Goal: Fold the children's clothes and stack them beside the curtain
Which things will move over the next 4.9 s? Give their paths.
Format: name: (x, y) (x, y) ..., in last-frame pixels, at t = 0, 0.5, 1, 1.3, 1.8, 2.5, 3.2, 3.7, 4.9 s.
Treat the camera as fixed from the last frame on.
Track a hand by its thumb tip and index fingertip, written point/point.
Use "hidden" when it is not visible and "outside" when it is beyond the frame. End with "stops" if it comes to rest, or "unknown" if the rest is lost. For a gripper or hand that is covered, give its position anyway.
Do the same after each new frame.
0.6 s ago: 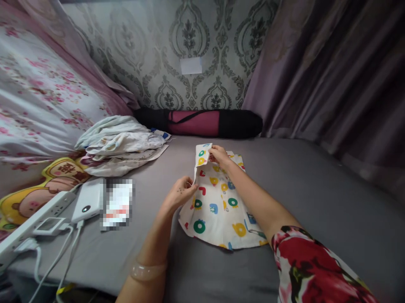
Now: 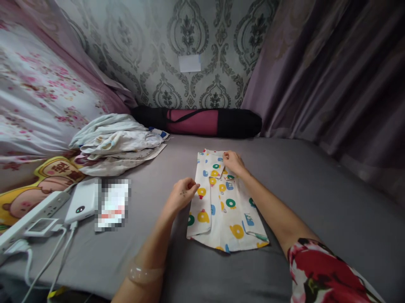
left hand: (198, 185)/(196, 191) (199, 196)/(195, 196) (193, 198)/(193, 200) (191, 198)/(192, 201) (195, 198)/(192, 201) (193, 200)/(192, 203) (207, 209)/(206, 188) (209, 222)/(206, 191) (176, 176)/(178, 175)
right hand: (224, 157)/(223, 156) (201, 153)/(200, 154) (201, 153)/(200, 154) (201, 153)/(200, 153) (201, 156)/(203, 155) (198, 152)/(198, 153) (193, 162)/(194, 155) (194, 161)/(196, 155) (191, 176)/(195, 167)

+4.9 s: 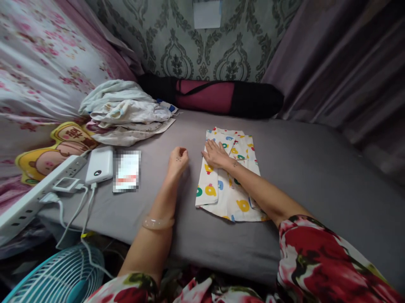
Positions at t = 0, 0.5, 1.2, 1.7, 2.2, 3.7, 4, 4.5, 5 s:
left hand: (186, 151)/(188, 151) (185, 151)/(187, 150) (200, 155)/(201, 152) (228, 179)/(223, 165) (227, 179)/(222, 164) (218, 175)/(222, 168) (227, 197)/(223, 181) (232, 218)/(229, 192) (202, 210)/(209, 203)
right hand: (201, 153)/(204, 144) (195, 171)/(197, 159) (211, 174)/(212, 161) (224, 145)/(225, 138) (221, 144)/(221, 136) (243, 189)/(240, 170) (240, 202)/(236, 183) (238, 221)/(227, 200) (270, 221)/(260, 211)

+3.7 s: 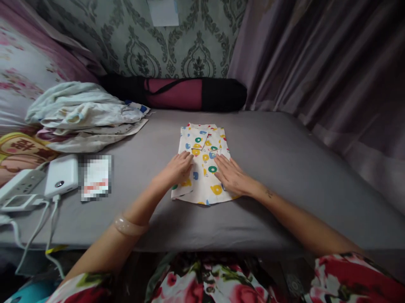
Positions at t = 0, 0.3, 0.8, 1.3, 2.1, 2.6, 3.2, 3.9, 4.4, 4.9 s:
white children's shirt with colorful letters: (204, 163) (204, 163) (204, 163) (204, 163) (205, 160) (205, 152) stops
left hand: (192, 167)/(196, 160) (202, 185)/(198, 172) (206, 202)/(204, 180) (178, 200)/(185, 193) (175, 182)/(182, 180) (179, 166)/(177, 169) (181, 166)/(181, 162) (204, 175)/(203, 161) (203, 174)/(204, 163) (201, 172)/(195, 159)
right hand: (214, 175)/(212, 159) (213, 187)/(209, 171) (211, 203)/(202, 187) (238, 198)/(230, 191) (238, 179)/(227, 180) (234, 168)/(230, 165) (233, 169)/(226, 166) (208, 177)/(202, 164) (210, 177)/(205, 163) (214, 172)/(214, 160)

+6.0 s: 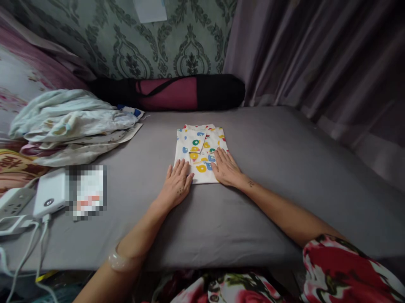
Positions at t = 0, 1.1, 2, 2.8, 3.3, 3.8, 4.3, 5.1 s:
white children's shirt with colorful letters: (202, 155) (202, 155) (202, 155) (202, 154) (202, 152) (203, 152) (204, 171) (203, 157)
left hand: (191, 174)/(187, 163) (173, 169)/(176, 162) (165, 167)/(169, 159) (196, 183)/(198, 181) (188, 181)/(194, 175) (173, 178)/(185, 170) (167, 199)/(178, 195) (179, 144)/(179, 146)
right hand: (212, 164)/(216, 152) (187, 159)/(190, 148) (169, 167)/(174, 154) (212, 186)/(207, 173) (230, 173)/(217, 167) (240, 171)/(223, 165) (246, 192)/(233, 196) (224, 142)/(224, 144)

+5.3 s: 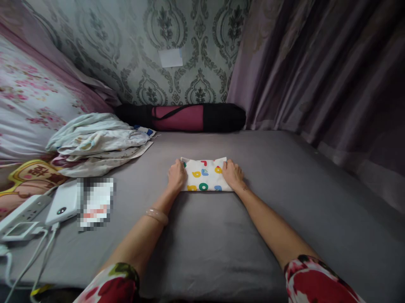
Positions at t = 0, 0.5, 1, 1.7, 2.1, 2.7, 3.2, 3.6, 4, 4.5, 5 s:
left hand: (183, 164)/(182, 166) (181, 164)/(179, 165) (201, 170)/(201, 164) (198, 168)/(190, 161) (194, 169)/(187, 161) (201, 172)/(198, 168) (200, 173)/(194, 165) (192, 174)/(188, 167) (189, 174)/(187, 167) (188, 174)/(187, 168) (184, 173)/(187, 166)
right hand: (225, 164)/(226, 166) (227, 164)/(228, 166) (203, 171)/(200, 162) (207, 168)/(212, 160) (214, 168)/(220, 161) (206, 170)/(208, 163) (206, 173)/(211, 164) (216, 174)/(222, 165) (210, 168)/(214, 160) (209, 168)/(214, 161) (200, 171)/(203, 162)

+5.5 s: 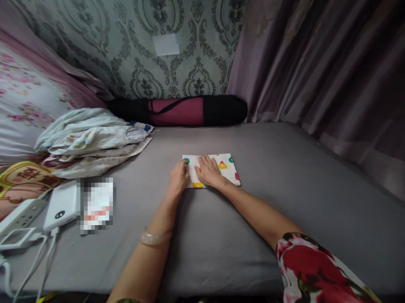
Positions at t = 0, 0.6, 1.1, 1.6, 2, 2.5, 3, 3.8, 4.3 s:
left hand: (184, 168)/(190, 162) (181, 168)/(186, 160) (176, 166)/(180, 160) (172, 166)/(175, 160) (175, 164)/(179, 158) (203, 163)/(203, 155) (203, 166)/(201, 159) (200, 165)/(194, 158) (196, 165)/(188, 158)
right hand: (196, 167)/(199, 159) (189, 167)/(193, 158) (182, 166)/(185, 157) (177, 173)/(180, 160) (180, 171)/(182, 159) (207, 164)/(205, 155) (206, 167)/(205, 158) (213, 162)/(218, 154) (221, 161)/(226, 155)

